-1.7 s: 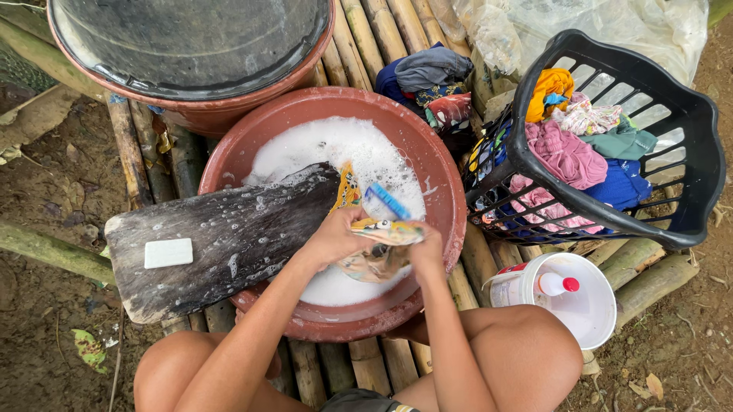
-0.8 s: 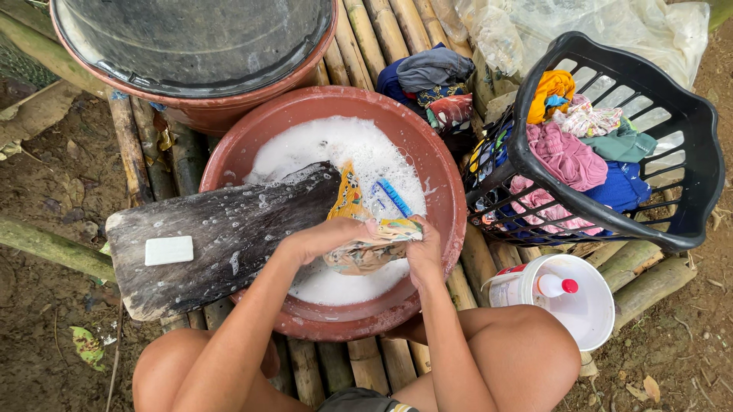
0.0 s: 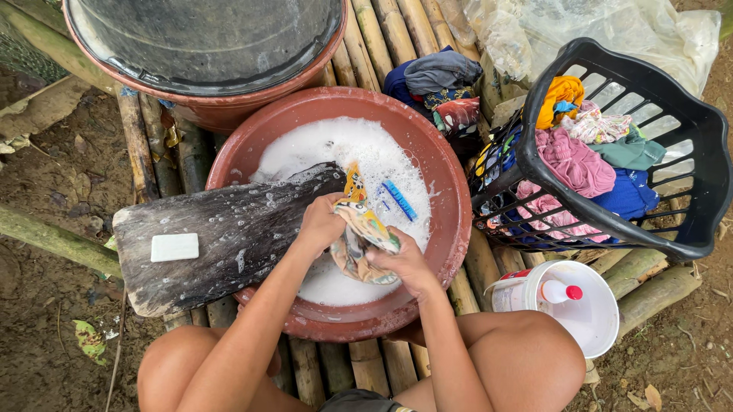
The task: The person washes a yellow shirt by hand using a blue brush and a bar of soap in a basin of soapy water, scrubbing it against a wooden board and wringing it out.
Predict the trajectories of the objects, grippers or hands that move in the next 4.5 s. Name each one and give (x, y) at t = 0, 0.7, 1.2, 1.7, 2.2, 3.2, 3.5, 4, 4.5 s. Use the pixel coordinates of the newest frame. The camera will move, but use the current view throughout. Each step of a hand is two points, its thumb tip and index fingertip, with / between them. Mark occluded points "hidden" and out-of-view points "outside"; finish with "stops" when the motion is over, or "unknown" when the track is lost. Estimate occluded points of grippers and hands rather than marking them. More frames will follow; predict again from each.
yellow patterned shirt: (363, 237) (370, 243) (363, 233) (362, 226) (380, 222) (373, 239) (372, 243) (368, 234) (368, 237)
left hand: (348, 216)/(353, 202) (361, 234)/(363, 227) (368, 229)/(373, 218) (360, 223)/(368, 218) (328, 205)/(330, 220) (376, 248)/(379, 235) (348, 227)/(351, 215) (328, 208)/(330, 198) (327, 216)/(333, 202)
right hand: (372, 255)/(376, 234) (386, 247)/(382, 234) (396, 224)/(398, 216) (406, 219)/(398, 220) (509, 183)/(513, 182) (387, 254)/(385, 221) (391, 244)/(392, 241) (400, 242)/(408, 234) (399, 241)/(401, 234)

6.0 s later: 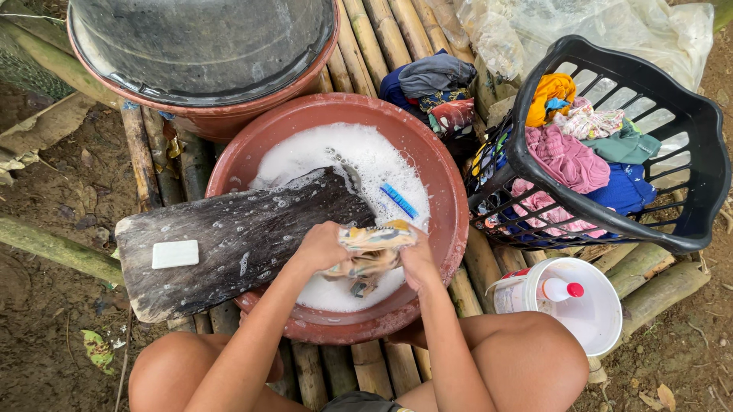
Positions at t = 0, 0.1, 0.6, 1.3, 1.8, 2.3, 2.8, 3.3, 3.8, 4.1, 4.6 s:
yellow patterned shirt: (371, 250) (366, 247) (362, 249) (359, 249) (359, 248) (377, 242) (369, 257) (343, 248) (363, 266) (357, 240) (357, 265)
left hand: (352, 256)/(347, 233) (348, 242)/(356, 221) (341, 242)/(344, 221) (347, 241)/(353, 225) (355, 233)/(367, 228) (345, 253)/(334, 255) (388, 236)/(386, 219) (351, 210)/(357, 220) (374, 233)/(370, 232) (339, 199)/(342, 207) (345, 218)/(354, 216)
right hand: (389, 239)/(387, 223) (376, 248)/(376, 231) (372, 249)/(371, 232) (371, 259)/(371, 243) (380, 236)/(384, 227) (455, 191)/(447, 189) (379, 236)/(386, 236) (349, 237)/(347, 236) (379, 196)/(384, 219) (383, 228)/(401, 221) (348, 220)/(345, 225)

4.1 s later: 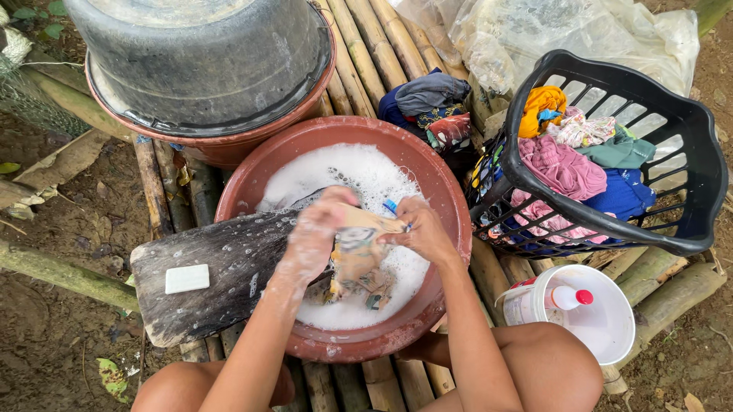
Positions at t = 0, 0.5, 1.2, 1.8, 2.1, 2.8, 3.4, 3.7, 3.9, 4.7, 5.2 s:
yellow patterned shirt: (360, 252) (362, 277) (344, 242) (364, 271) (362, 254) (364, 260) (362, 248) (344, 234) (366, 247) (322, 261) (359, 253)
left hand: (340, 214)/(343, 221) (349, 232)/(358, 230) (298, 188)/(304, 185) (347, 218)/(349, 220) (372, 236)/(353, 222) (339, 229)/(348, 228) (352, 231)/(338, 224) (331, 213)/(322, 186) (315, 237)/(311, 209) (346, 223)/(359, 228) (372, 243)/(361, 227)
right hand: (384, 240)/(402, 233) (351, 234)/(349, 239) (356, 241)/(359, 232) (360, 236)/(362, 238) (364, 204)/(375, 228) (352, 228)/(358, 220) (363, 212)/(362, 209) (371, 250)/(370, 250) (405, 210)/(405, 222) (353, 225)/(355, 232) (373, 208)/(388, 227)

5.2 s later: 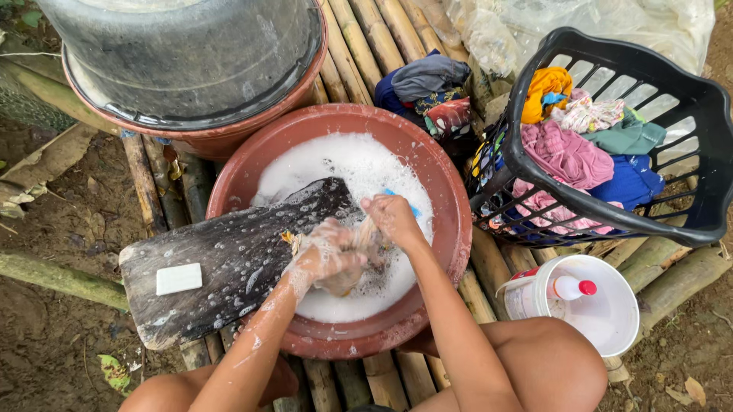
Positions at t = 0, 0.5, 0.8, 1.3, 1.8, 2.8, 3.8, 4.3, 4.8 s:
yellow patterned shirt: (353, 252) (335, 252) (316, 250) (347, 254) (359, 248) (336, 247) (345, 269) (348, 246) (327, 244)
left hand: (365, 241)/(354, 224) (316, 213)/(326, 223) (343, 226)/(351, 230) (369, 247)/(361, 245) (325, 232)/(337, 224) (283, 206)/(300, 210) (366, 260)/(361, 227) (341, 220)/(331, 215) (335, 207)/(344, 224)
right hand: (366, 203)/(383, 222) (332, 245)/(340, 238) (332, 237)/(336, 249) (360, 214)/(367, 228) (334, 232)/(338, 240) (365, 247)/(372, 246) (366, 230)/(365, 230) (384, 229)/(384, 222) (350, 228)/(353, 232)

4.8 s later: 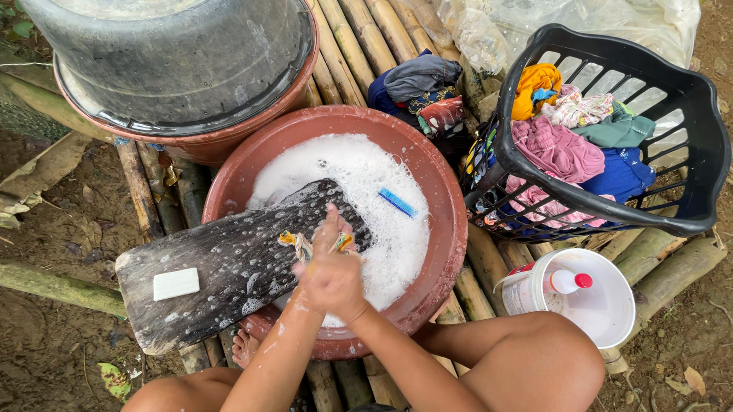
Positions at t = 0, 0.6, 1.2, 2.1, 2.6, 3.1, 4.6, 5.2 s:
yellow patterned shirt: (329, 246) (347, 254) (346, 256) (352, 255) (356, 247) (351, 254) (316, 271) (358, 260)
left hand: (335, 209)/(345, 226) (369, 228)/(362, 237) (325, 222)/(337, 222) (342, 281)/(327, 246) (351, 241)/(360, 221) (362, 223)/(361, 225) (350, 222)/(357, 232) (398, 233)/(393, 238)
right hand: (351, 229)/(354, 233) (361, 189)/(371, 202) (305, 255)/(309, 257) (375, 239)/(379, 228) (376, 231)/(374, 229) (383, 226)/(384, 226) (351, 239)/(355, 245) (399, 212)/(405, 227)

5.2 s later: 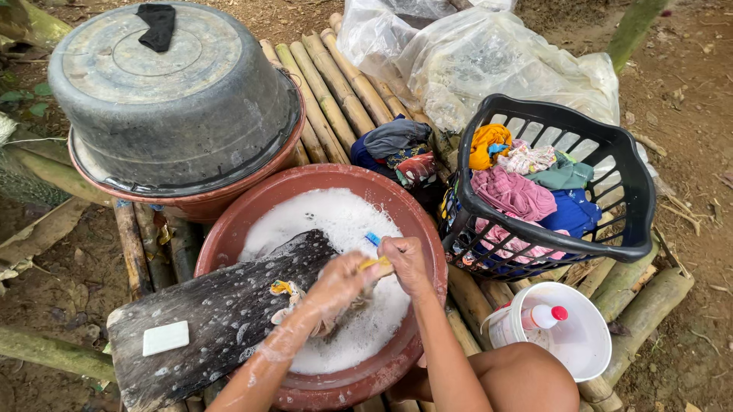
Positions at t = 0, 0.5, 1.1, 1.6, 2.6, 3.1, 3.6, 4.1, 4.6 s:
yellow patterned shirt: (341, 295) (351, 286) (344, 299) (336, 264) (395, 232) (346, 253) (304, 266) (332, 278) (319, 279)
left hand: (376, 267)/(372, 272) (321, 253)/(323, 253) (346, 282)/(334, 284) (268, 262)/(254, 246) (321, 284)/(315, 269) (322, 255)/(323, 262) (271, 245)/(286, 244) (324, 265)/(333, 269) (295, 247)/(299, 256)
right hand: (377, 250)/(384, 264) (308, 297)/(323, 298) (359, 245)/(376, 260) (434, 234)/(447, 205) (474, 158)/(458, 147) (348, 207)/(354, 206) (317, 254)/(314, 243) (320, 257)/(326, 254) (342, 274)/(346, 270)

